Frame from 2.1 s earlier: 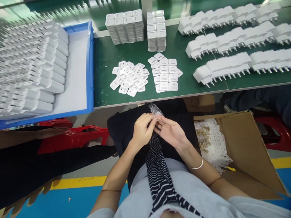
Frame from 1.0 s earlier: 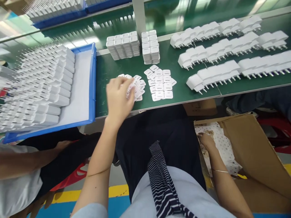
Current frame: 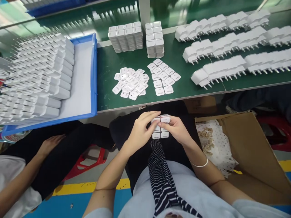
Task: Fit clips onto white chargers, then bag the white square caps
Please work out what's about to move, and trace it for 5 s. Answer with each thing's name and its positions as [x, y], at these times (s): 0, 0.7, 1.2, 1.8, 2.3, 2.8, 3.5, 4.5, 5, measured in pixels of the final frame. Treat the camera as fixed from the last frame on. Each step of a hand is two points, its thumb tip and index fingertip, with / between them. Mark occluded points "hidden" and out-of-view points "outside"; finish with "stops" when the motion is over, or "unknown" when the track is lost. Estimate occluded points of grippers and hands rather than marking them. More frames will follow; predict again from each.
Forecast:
sheet of white square caps on clear film: [161, 127] [159, 135] [157, 133] [169, 134] [165, 129] [160, 131] [159, 132] [158, 137] [160, 140]
left hand: [158, 121]/[162, 113] [158, 119]/[155, 128] [158, 119]/[158, 125] [122, 76]/[123, 84] [145, 80]/[141, 79] [161, 133]/[161, 121] [160, 135]/[164, 124] [160, 128]/[160, 120] [115, 92]/[119, 89]
right hand: [158, 124]/[156, 121] [155, 135]/[152, 133] [155, 135]/[152, 133] [164, 133]/[163, 132] [160, 126]/[159, 124] [156, 130]/[155, 128] [156, 132]/[156, 132] [153, 134]/[153, 134] [156, 135]/[156, 136]

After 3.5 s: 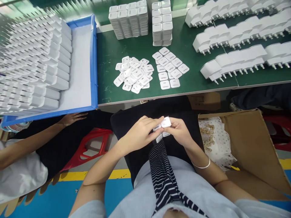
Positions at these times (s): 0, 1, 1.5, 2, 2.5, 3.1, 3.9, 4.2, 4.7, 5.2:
sheet of white square caps on clear film: [162, 128] [161, 133] [163, 136] [162, 122] [160, 119] [159, 128] [157, 123] [157, 131] [158, 131] [160, 126]
left hand: [163, 131]/[167, 120] [163, 124]/[163, 115] [116, 84]/[120, 80] [150, 94]/[146, 69] [155, 127]/[159, 116] [157, 124]/[163, 127] [152, 122]/[155, 114] [155, 125]/[160, 121] [122, 78]/[116, 65] [153, 115]/[155, 100]
right hand: [159, 128]/[159, 128] [155, 130]/[155, 129] [158, 131]/[158, 132] [162, 125]/[161, 116] [154, 129]/[153, 123] [158, 131]/[156, 133] [155, 129]/[154, 129] [153, 133]/[152, 135] [158, 136]/[159, 131] [159, 123]/[161, 126]

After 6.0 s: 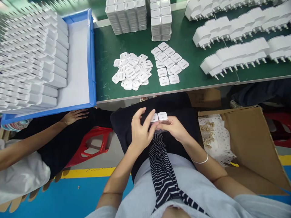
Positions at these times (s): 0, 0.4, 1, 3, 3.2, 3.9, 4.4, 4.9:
sheet of white square caps on clear film: [159, 119] [159, 132] [159, 126] hidden hidden hidden hidden hidden
stacked sheets of white square caps on film: [171, 58] [171, 58] [171, 58] [175, 59] [180, 82] [162, 120] [160, 121] [166, 123]
white square cap: [154, 117] [145, 114] [132, 108] hidden hidden hidden hidden hidden
left hand: [157, 124]/[157, 113] [157, 124]/[159, 124] [132, 113]/[134, 109] [184, 84]/[187, 68] [178, 99]/[186, 96] [163, 117]/[167, 104] [157, 107]/[163, 114] [158, 120]/[164, 111]
right hand: [155, 127]/[154, 124] [154, 133]/[154, 135] [155, 128]/[156, 128] unknown

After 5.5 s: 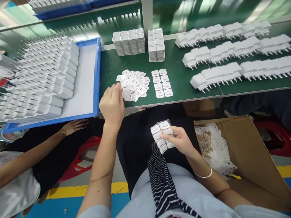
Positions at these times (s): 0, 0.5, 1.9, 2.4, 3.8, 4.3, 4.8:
left hand: [123, 92]/[125, 87] [147, 98]/[149, 90] [154, 131]/[160, 125] [152, 126]/[153, 127] [152, 128]/[161, 125] [158, 129]/[160, 134] [119, 89]/[122, 94]

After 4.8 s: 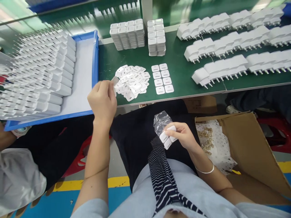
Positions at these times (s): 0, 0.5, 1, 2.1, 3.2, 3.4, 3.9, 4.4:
stacked sheets of white square caps on film: [165, 130] [161, 126] [162, 125] [162, 128] [162, 132] [161, 137] [162, 138] [160, 129]
left hand: [117, 85]/[121, 90] [129, 67]/[126, 73] [136, 70]/[134, 72] [160, 128]/[161, 116] [162, 121]/[156, 122] [164, 126]/[160, 130] [114, 70]/[112, 82] [127, 73]/[122, 64]
right hand: [163, 132]/[163, 132] [159, 128]/[158, 127] [160, 126]/[159, 125] [158, 129]/[158, 128] [158, 132]/[161, 134] [157, 134]/[159, 137] [159, 135]/[161, 137] [157, 122]/[159, 128]

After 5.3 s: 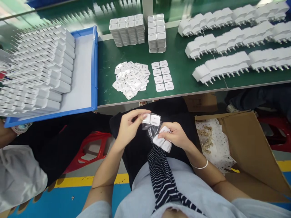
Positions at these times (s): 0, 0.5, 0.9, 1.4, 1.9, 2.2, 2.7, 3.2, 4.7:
stacked sheets of white square caps on film: [158, 132] [160, 136] [157, 142] [158, 132] [155, 130] [159, 128] [162, 131] [164, 119] [162, 129]
white square cap: hidden hidden hidden [151, 122] [141, 112] hidden hidden hidden hidden
white square cap: hidden hidden hidden hidden [147, 127] [153, 121] [143, 113] hidden hidden
left hand: [147, 116]/[150, 113] [155, 134]/[167, 125] [150, 139]/[159, 128] [155, 126]/[156, 117] [134, 112]/[140, 114] [150, 124]/[152, 115] [137, 109]/[139, 116] [130, 70]/[130, 63] [152, 118]/[152, 115]
right hand: [156, 137]/[162, 138] [154, 125]/[150, 130] [159, 132]/[153, 139] [155, 128]/[152, 126] [158, 125]/[155, 124] [160, 123]/[157, 122] [165, 127]/[161, 126] [166, 114]/[164, 113] [160, 133]/[158, 122]

